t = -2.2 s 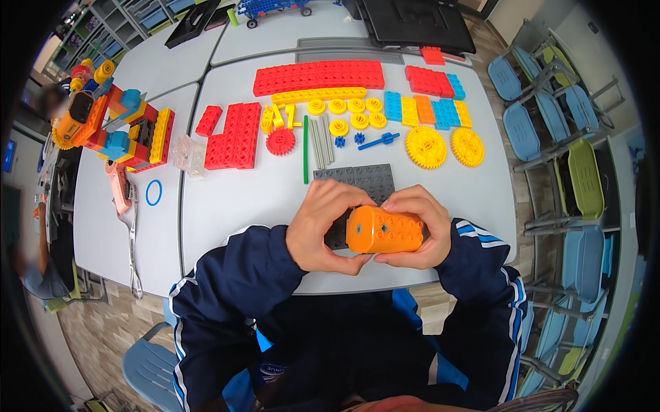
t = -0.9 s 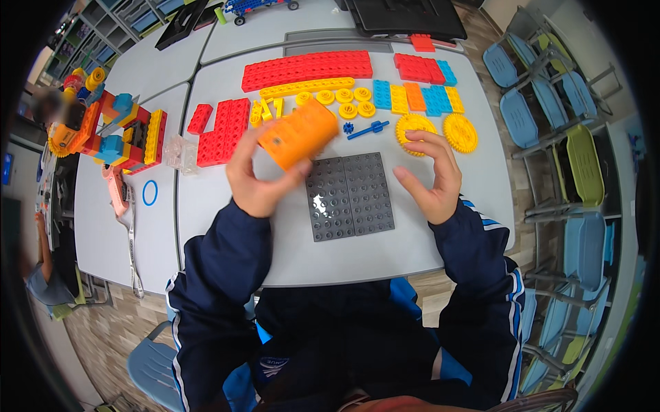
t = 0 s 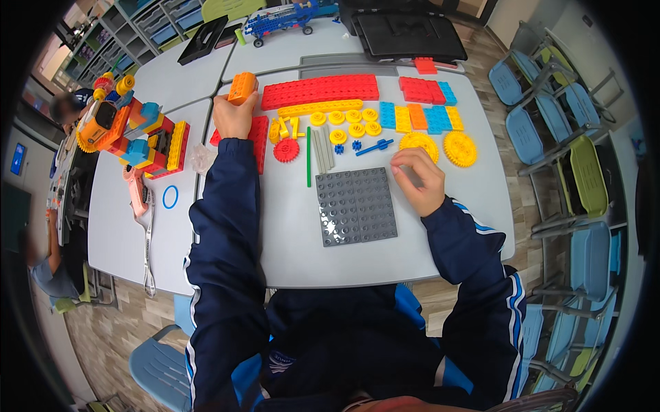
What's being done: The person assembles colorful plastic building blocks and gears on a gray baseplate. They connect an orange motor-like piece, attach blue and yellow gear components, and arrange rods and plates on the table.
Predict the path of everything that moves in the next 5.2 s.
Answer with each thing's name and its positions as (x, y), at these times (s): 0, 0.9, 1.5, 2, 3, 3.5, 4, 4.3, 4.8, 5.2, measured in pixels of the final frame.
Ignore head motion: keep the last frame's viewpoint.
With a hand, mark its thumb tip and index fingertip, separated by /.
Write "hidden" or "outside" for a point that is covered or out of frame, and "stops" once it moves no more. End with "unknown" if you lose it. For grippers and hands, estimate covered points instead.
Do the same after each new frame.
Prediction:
blue axle with gear: (375, 146) (375, 146) (375, 146) (375, 146) (361, 157) (356, 160) stops
small yellow wheel: (357, 130) (357, 130) (357, 130) (363, 134) (333, 164) (333, 167) (334, 171) (333, 170) (334, 172) (337, 174)
left hand: (256, 92)/(228, 98) (321, 142)/(317, 120) (324, 166)/(332, 154) (327, 167)/(334, 151) (340, 176)/(336, 154) (341, 178)/(338, 157) (339, 181)/(339, 158) (338, 182)/(337, 159) (338, 185)/(338, 163) (341, 187)/(340, 164)
right hand: (396, 169)/(396, 163) (394, 165)/(390, 155) (369, 140)/(366, 127) (365, 143)/(365, 131) (375, 164)/(372, 151) (382, 173)/(364, 159) (385, 175)/(364, 161) (383, 176)/(365, 162) (383, 179)/(366, 166) (387, 175)/(370, 163)

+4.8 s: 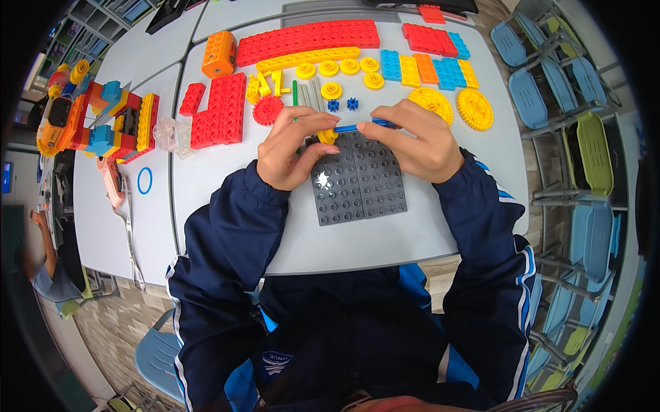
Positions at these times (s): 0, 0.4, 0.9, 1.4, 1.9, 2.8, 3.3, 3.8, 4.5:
blue axle with gear: (359, 127) (363, 126) (360, 128) (355, 130) (346, 123) (349, 136) (351, 148) (350, 144) (349, 140)
small yellow wheel: (327, 135) (331, 138) (331, 139) (329, 140) (337, 149) (350, 151) (353, 152) (351, 139) (353, 147)
left hand: (333, 149)/(331, 123) (336, 152)/(334, 125) (337, 154)/(334, 126) (337, 154)/(333, 126) (348, 166)/(346, 125) (347, 157)/(353, 134) (346, 159)/(346, 124) (345, 153)/(339, 115) (340, 144)/(337, 112)
right hand: (388, 142)/(368, 127) (394, 137)/(373, 123) (392, 140)/(371, 125) (382, 141)/(361, 127) (361, 141)/(356, 96) (357, 162)/(349, 114) (363, 156)/(353, 131) (370, 154)/(346, 125) (366, 172)/(352, 146)

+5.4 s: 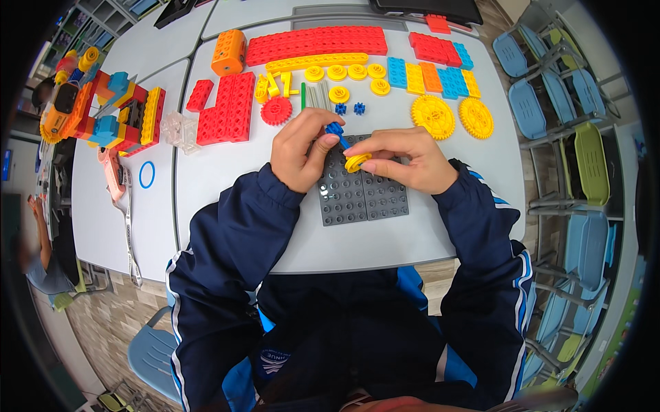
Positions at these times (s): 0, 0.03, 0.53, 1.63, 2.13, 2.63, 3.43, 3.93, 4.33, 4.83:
blue axle with gear: (341, 140) (341, 142) (348, 144) (333, 106) (344, 117) (341, 121) (344, 127) (345, 128) stops
small yellow wheel: (357, 162) (356, 164) (363, 168) (378, 111) stops
small blue gear: (359, 108) (359, 108) (359, 108) (359, 108) (366, 111) (374, 115) (375, 122) (371, 128) stops
left hand: (335, 133)/(338, 122) (336, 134)/(338, 124) (341, 134)/(344, 129) (330, 115)/(320, 102) (338, 125)/(330, 110) (335, 129)/(327, 115) (339, 136)/(330, 121) (334, 135)/(328, 121) (333, 137)/(327, 124) (339, 140)/(334, 128)
right hand: (366, 169)/(350, 154) (366, 171)/(350, 155) (373, 174)/(356, 161) (371, 117)/(372, 101) (368, 122)/(369, 106) (374, 124)/(379, 108) (376, 129)/(376, 113) (371, 138)/(371, 120) (372, 139)/(371, 122) (370, 140)/(372, 125)

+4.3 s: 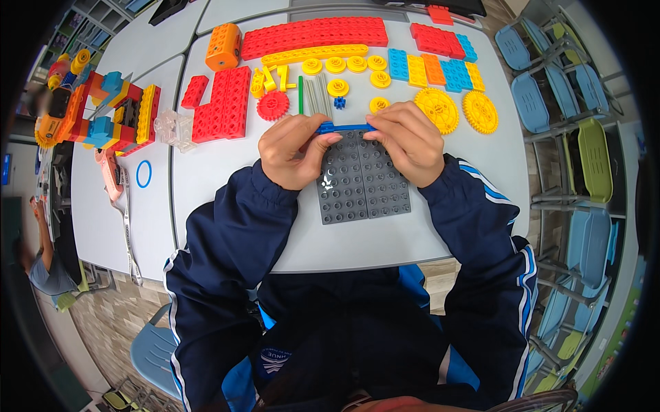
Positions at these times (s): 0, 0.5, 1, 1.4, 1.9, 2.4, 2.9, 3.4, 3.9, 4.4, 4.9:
blue axle with gear: (344, 128) (345, 129) (351, 130) (355, 131) (355, 133) (356, 134) (356, 132) (354, 138) (349, 137) stops
small blue gear: (370, 127) (369, 128) (368, 130) (374, 130) (374, 132) (375, 132) (376, 133) (371, 138) (362, 142) (370, 152) (371, 149)
left hand: (332, 134)/(325, 121) (338, 137)/(332, 125) (345, 141)/(337, 123) (349, 148)/(341, 124) (343, 150)/(339, 123) (341, 148)/(340, 124) (345, 145)/(344, 122) (348, 146)/(354, 123) (340, 141)/(347, 122) (342, 145)/(349, 129) (340, 142)/(345, 129)
right hand: (373, 136)/(371, 118) (371, 137)/(372, 122) (363, 141)/(368, 114) (365, 146)/(371, 121) (365, 146)/(371, 121) (370, 141)/(372, 122) (369, 142)/(373, 120) (363, 150)/(362, 127) (376, 147)/(356, 135) (373, 160)/(363, 144) (375, 154)/(364, 141)

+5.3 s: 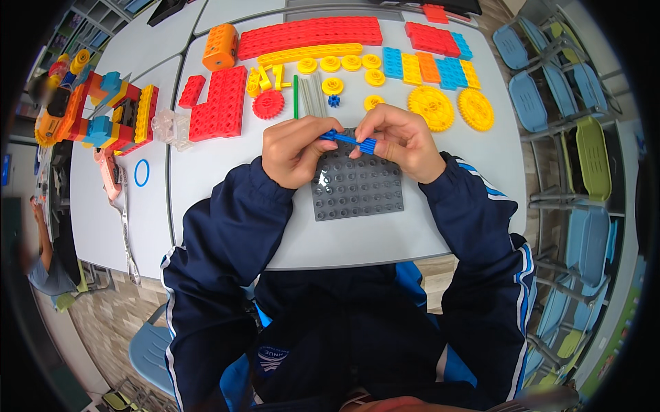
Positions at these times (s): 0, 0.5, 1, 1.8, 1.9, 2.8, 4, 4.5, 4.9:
blue axle with gear: (345, 138) (351, 145) (333, 117) (334, 110) (336, 110) (361, 120) (360, 129) (362, 136) (373, 130)
small blue gear: (367, 146) (380, 151) (373, 103) (355, 98) stops
left hand: (334, 142)/(338, 129) (339, 151)/(339, 136) (323, 127)/(327, 119) (332, 124)/(327, 107) (335, 125)/(327, 104) (332, 128)/(337, 113) (335, 132)/(342, 121) stops
right hand: (370, 147)/(362, 138) (387, 154)/(375, 143) (380, 113)/(377, 94) (377, 104)/(373, 85) (383, 103)/(378, 82) (362, 134)/(360, 95) (362, 145)/(357, 112) (369, 135)/(367, 122) (380, 121)/(391, 113)

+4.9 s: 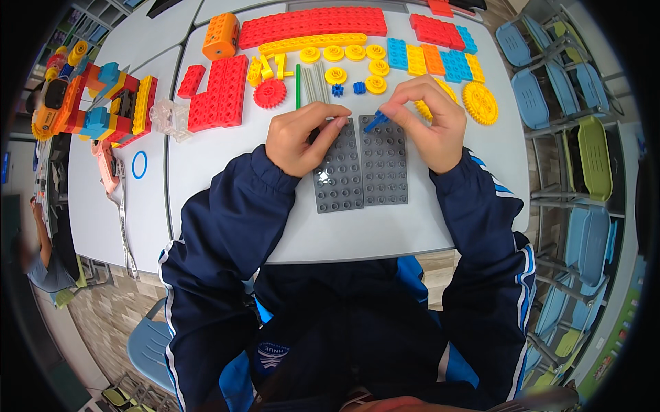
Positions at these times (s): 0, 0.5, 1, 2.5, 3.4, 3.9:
blue axle with gear: (377, 121) (388, 116) (378, 126) (396, 109) (389, 113) (391, 113)
left hand: (340, 123)/(346, 113) (354, 154)/(368, 144) (352, 153)/(364, 146) (350, 153)/(358, 146) stops
right hand: (385, 111)/(396, 103) (394, 102)/(404, 98) (380, 116)/(391, 110) (402, 97)/(412, 90) (388, 107)/(398, 98) (396, 101)/(403, 95)

